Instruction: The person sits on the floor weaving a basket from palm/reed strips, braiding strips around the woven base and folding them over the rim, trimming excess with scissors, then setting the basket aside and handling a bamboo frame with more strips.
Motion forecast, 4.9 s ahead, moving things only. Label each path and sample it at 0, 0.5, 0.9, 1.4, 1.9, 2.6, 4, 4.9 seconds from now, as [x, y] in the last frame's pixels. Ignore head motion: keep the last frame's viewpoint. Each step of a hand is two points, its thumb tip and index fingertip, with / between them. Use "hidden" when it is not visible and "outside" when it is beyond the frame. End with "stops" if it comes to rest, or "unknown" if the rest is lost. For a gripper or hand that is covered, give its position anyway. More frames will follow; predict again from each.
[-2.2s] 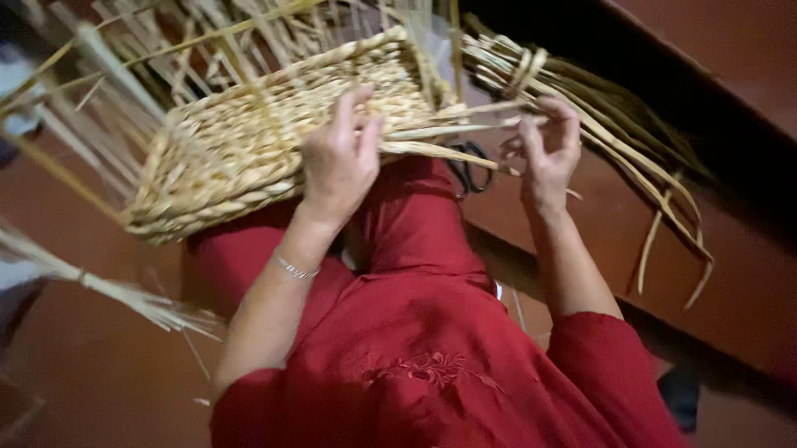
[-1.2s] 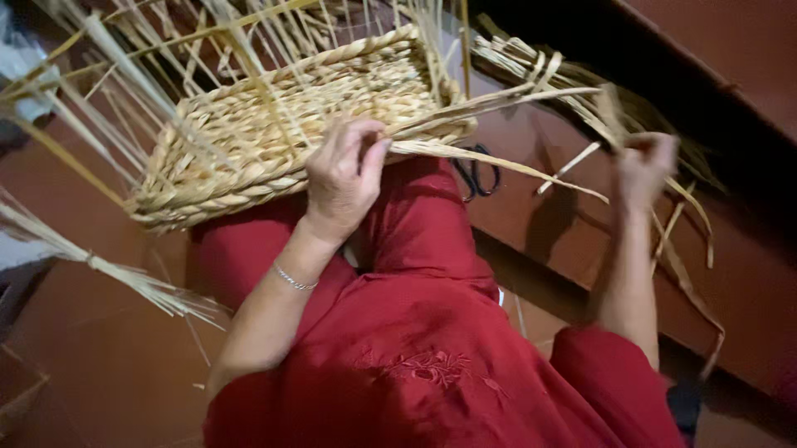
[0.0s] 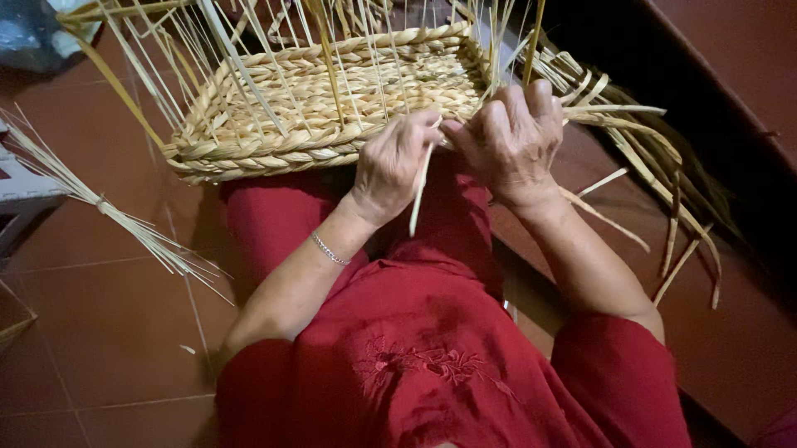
long dried reed weaving strip: [592, 118] [579, 116] [600, 123] [487, 34] [513, 53] [650, 85] [640, 110] [633, 115]
left hand: [431, 138]/[428, 133] [423, 97]/[437, 60] [443, 148]/[462, 124] [446, 106]/[442, 99] [450, 112]/[451, 97] [450, 140]/[446, 139] [470, 108]/[486, 96] [467, 141]/[500, 92]
right hand: [444, 123]/[491, 127] [492, 158]/[510, 144] [545, 114]/[547, 116] [477, 115]/[491, 117] [470, 124]/[466, 117] [506, 102]/[511, 104] [533, 169]/[533, 161] [525, 160]/[539, 155]

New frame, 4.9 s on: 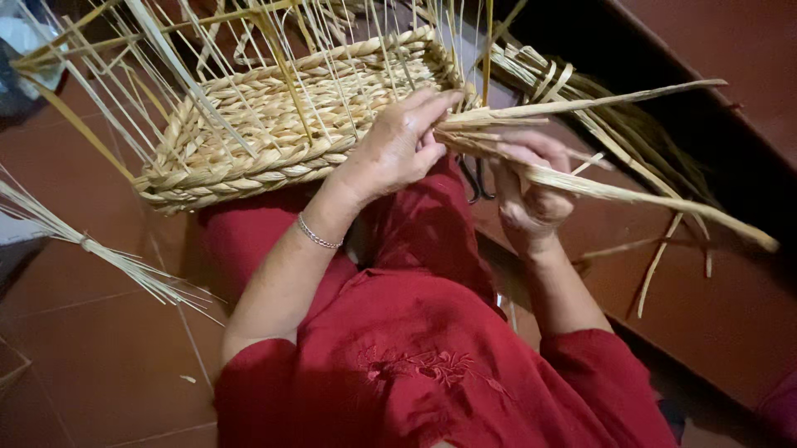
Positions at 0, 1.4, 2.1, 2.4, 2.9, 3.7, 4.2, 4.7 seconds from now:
long dried reed weaving strip: [585, 102] [596, 107] [551, 66] [537, 64] [544, 64] [519, 38] hidden hidden
left hand: [436, 142]/[461, 91] [432, 139]/[462, 113] [460, 134]/[455, 113] [464, 126]/[472, 91] [465, 129]/[464, 105] [458, 110]/[461, 103] [447, 139]/[444, 135] [445, 105]/[438, 82]
right hand: [492, 155]/[504, 149] [478, 127]/[488, 115] [505, 98]/[503, 106] [523, 84]/[518, 99] [580, 98]/[585, 103] [558, 90]/[504, 76] [458, 111]/[495, 108] [487, 114]/[519, 102]

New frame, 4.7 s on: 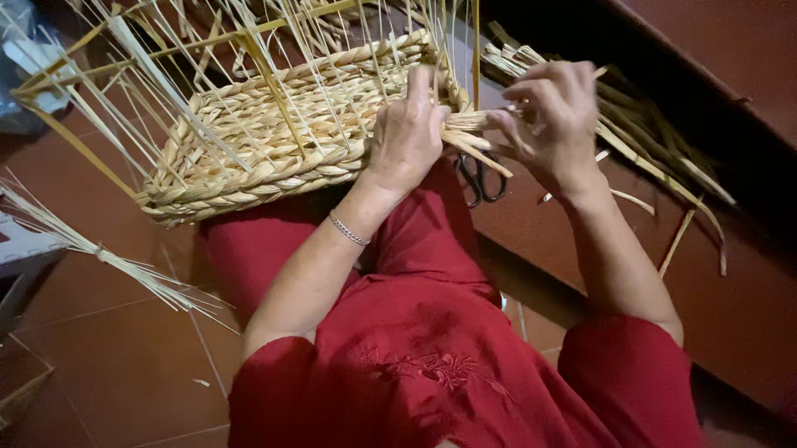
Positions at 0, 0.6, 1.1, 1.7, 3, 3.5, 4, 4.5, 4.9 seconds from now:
woven rectangular basket with upright stakes: [293, 124] [295, 124] [293, 121] [295, 126] [318, 94] [344, 21] [271, 13] [129, 117] [137, 215]
long dried reed weaving strip: hidden hidden [470, 38] [473, 30] [540, 17] outside outside outside outside
left hand: [442, 104]/[433, 81] [441, 126]/[464, 104] [449, 102]/[438, 76] [453, 119]/[462, 92] [174, 141]/[173, 125] [173, 65]/[161, 56] [118, 79]/[126, 71] [11, 289]/[16, 278] [65, 358]/[90, 348]
right hand: [483, 112]/[516, 100] [511, 123]/[497, 116] [489, 84]/[484, 74] [488, 81]/[483, 67] [516, 70]/[495, 61] outside/[500, 7] outside outside [147, 36]/[123, 15]

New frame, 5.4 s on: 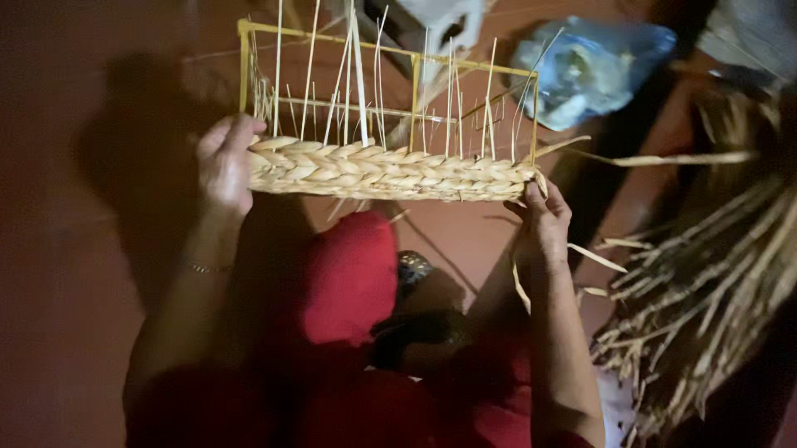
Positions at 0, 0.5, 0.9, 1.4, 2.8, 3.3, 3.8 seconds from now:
woven rectangular basket with upright stakes: [389, 159] [127, 147] outside [48, 261] [61, 253] stops
left hand: [244, 118]/[257, 128] outside outside outside unknown
right hand: [530, 186]/[526, 175] [491, 176]/[489, 171] [435, 157]/[433, 156] [442, 148]/[430, 160] [488, 286]/[479, 263] [480, 282]/[470, 254] [471, 231]/[469, 217]

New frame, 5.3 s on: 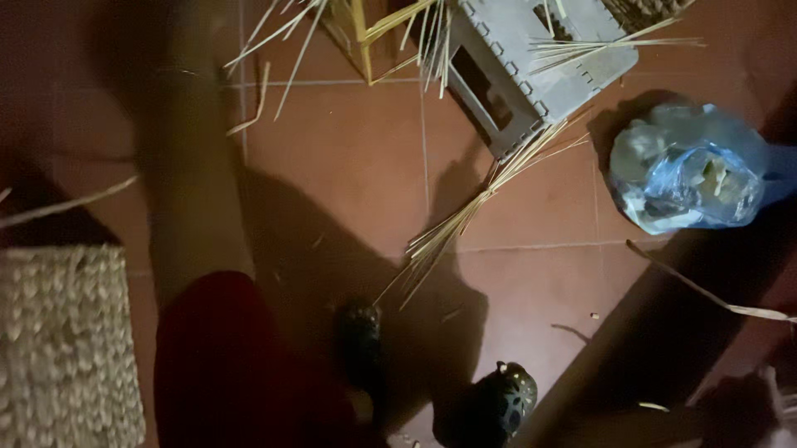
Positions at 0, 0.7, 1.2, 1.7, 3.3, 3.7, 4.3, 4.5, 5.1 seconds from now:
large tied bundle of thin pale sticks: [766, 404] outside [740, 411] outside [718, 430] [675, 403] [702, 398] [743, 366] [733, 320]
small bunch of thin pale sticks: hidden hidden [450, 216] [740, 323] hidden hidden hidden hidden hidden
right hand: outside/[767, 381] outside/[781, 407] outside/[796, 372] outside [727, 413]/[710, 386] [645, 393]/[666, 367] [628, 391]/[667, 363] [626, 391]/[673, 353] [592, 380]/[643, 340]

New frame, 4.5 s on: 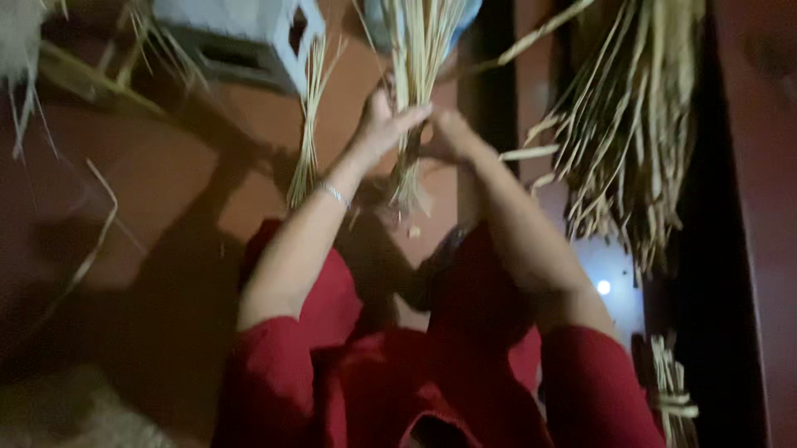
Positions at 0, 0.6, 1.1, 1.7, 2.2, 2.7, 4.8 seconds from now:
large tied bundle of thin pale sticks: [413, 81] [392, 63] [362, 71] [536, 60] [666, 58] [638, 82] [634, 52]
left hand: [434, 100]/[427, 78] [417, 83]/[420, 92] [394, 95]/[398, 103] [380, 133]/[379, 112] [379, 254]/[384, 247] [389, 241]/[391, 240] unknown
right hand: [398, 154]/[403, 111] [384, 167]/[392, 120] [385, 194]/[395, 133] [525, 78]/[542, 71] [672, 26]/outside [653, 63]/[650, 28] [622, 43]/[627, 23]

